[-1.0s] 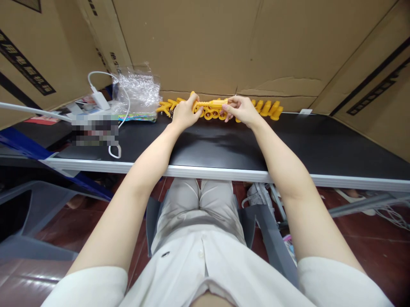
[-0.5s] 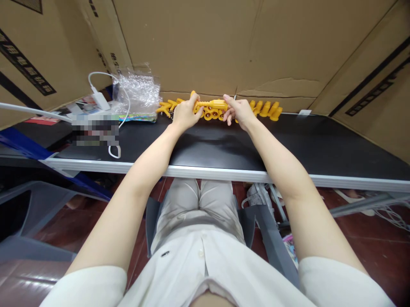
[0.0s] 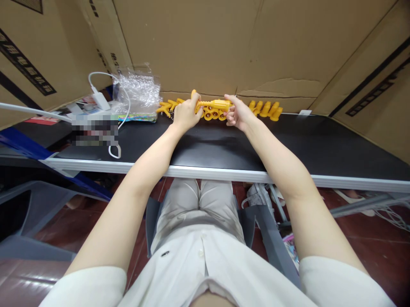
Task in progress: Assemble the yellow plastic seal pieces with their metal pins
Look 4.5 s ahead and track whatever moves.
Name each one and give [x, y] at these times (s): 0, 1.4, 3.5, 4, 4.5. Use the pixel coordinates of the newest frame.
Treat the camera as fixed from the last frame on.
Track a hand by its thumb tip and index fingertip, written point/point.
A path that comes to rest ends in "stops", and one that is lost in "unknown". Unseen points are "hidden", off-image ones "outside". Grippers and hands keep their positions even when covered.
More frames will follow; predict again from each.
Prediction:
yellow plastic seal assembly: [213, 103] [245, 90] [245, 112] stops
left hand: [199, 108]/[201, 100] [200, 117]/[202, 103] [179, 116]/[179, 112] [175, 121]/[173, 114] [170, 100]/[173, 96]
right hand: [221, 85]/[224, 106] [253, 87]/[252, 92] [253, 103]/[248, 107] [256, 101]/[257, 101] [257, 106]/[263, 105]

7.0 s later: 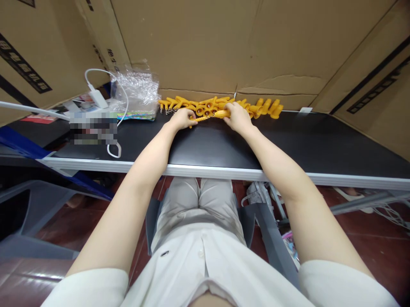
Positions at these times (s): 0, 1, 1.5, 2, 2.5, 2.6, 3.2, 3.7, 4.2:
yellow angled handle with metal pin: [194, 120] [198, 111] [200, 109] [201, 107] [199, 106] stops
yellow plastic cone sleeve: [222, 113] [219, 110] [221, 109] [220, 108] [220, 105] stops
left hand: [196, 124]/[194, 122] [200, 116]/[201, 113] [202, 113]/[202, 108] [198, 112]/[201, 105] [198, 112]/[199, 104] [200, 112]/[200, 104] [202, 111]/[201, 104] stops
right hand: [225, 119]/[221, 111] [219, 116]/[218, 109] [217, 115]/[219, 107] [219, 99]/[225, 112] [215, 107]/[224, 105] [216, 100]/[225, 109] [222, 87]/[225, 107] [220, 90]/[225, 108] [215, 109]/[226, 107]

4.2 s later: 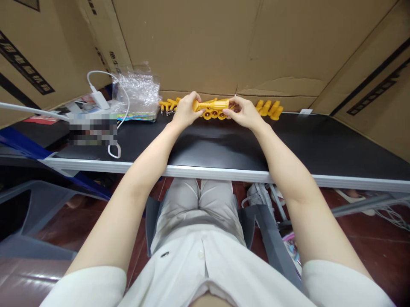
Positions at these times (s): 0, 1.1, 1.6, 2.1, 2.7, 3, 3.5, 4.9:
yellow angled handle with metal pin: [199, 105] [200, 100] [253, 84] [230, 99] stops
yellow plastic cone sleeve: [220, 105] [222, 102] [267, 91] [241, 103] stops
yellow angled handle with metal pin: hidden hidden hidden hidden hidden [173, 104] [172, 104] [185, 87]
yellow plastic cone sleeve: [277, 113] [277, 113] [277, 113] [277, 113] [277, 113] [277, 113] [276, 113] [257, 88]
left hand: [203, 110]/[201, 102] [204, 109]/[203, 99] [205, 124]/[205, 125] [205, 125]/[205, 126] [202, 124]/[202, 125] [197, 122]/[197, 123] [180, 114]/[179, 106] [192, 93]/[190, 88]
right hand: [215, 111]/[226, 108] [224, 84]/[225, 102] [260, 81]/[259, 86] [232, 105]/[242, 96] [264, 98]/[272, 84] [277, 115]/[286, 102] [264, 121]/[275, 110] [249, 95]/[255, 86]

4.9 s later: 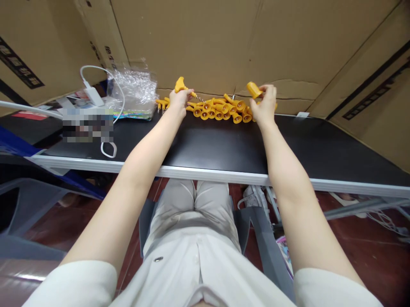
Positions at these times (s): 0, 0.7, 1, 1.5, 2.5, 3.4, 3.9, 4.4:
yellow angled handle with metal pin: [182, 86] [190, 95] [194, 101] [198, 108] [199, 102] stops
yellow plastic cone sleeve: [254, 90] [223, 103] [220, 104] [221, 105] [219, 104] stops
left hand: [189, 92]/[187, 87] [195, 100]/[195, 92] [203, 99]/[195, 89] [198, 120]/[201, 110] [196, 114]/[200, 101] [202, 109]/[203, 99] stops
right hand: [247, 96]/[253, 87] [222, 110]/[223, 100] [217, 112]/[219, 100] [219, 113]/[220, 101] [226, 92]/[222, 109] [232, 85]/[226, 111] [219, 104]/[223, 100] [219, 96]/[226, 105]

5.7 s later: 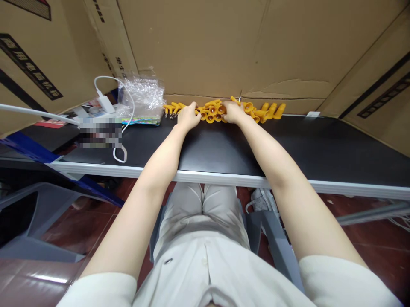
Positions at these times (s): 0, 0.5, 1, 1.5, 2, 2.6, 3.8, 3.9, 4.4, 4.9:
yellow angled handle with metal pin: hidden [177, 108] [177, 108] [180, 109] [187, 104] [196, 98] [208, 110] [207, 108] stops
yellow plastic cone sleeve: [280, 112] [280, 112] [276, 112] [275, 120] [279, 122] [232, 111] [229, 111] stops
left hand: [197, 115]/[198, 108] [194, 116]/[195, 116] [181, 124]/[183, 111] [188, 119]/[190, 112] [184, 109]/[187, 110] [202, 93]/[200, 92] [211, 114]/[212, 94] [208, 114]/[213, 98] [206, 112]/[208, 107] [205, 113]/[208, 107]
right hand: [222, 116]/[218, 106] [269, 100]/[270, 98] [270, 114]/[272, 107] [271, 116]/[275, 115] [272, 124]/[284, 116] [231, 117]/[229, 109] [223, 117]/[224, 105] [223, 117]/[225, 102] [230, 100]/[226, 113] [225, 108]/[228, 111]

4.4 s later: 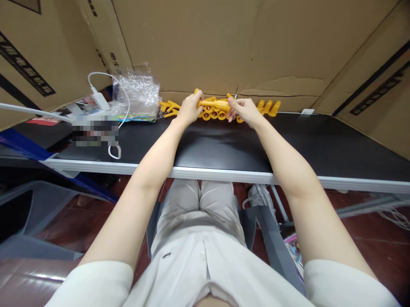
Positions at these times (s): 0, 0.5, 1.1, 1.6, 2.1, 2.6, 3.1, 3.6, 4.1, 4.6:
right hand: [225, 96]/[222, 110] [220, 104]/[223, 108] [228, 93]/[223, 110] [221, 104]/[223, 105] [230, 89]/[223, 110] [225, 107]/[224, 100] [228, 92]/[224, 110] [226, 93]/[223, 104] [223, 100]/[224, 104] [222, 108]/[223, 98]

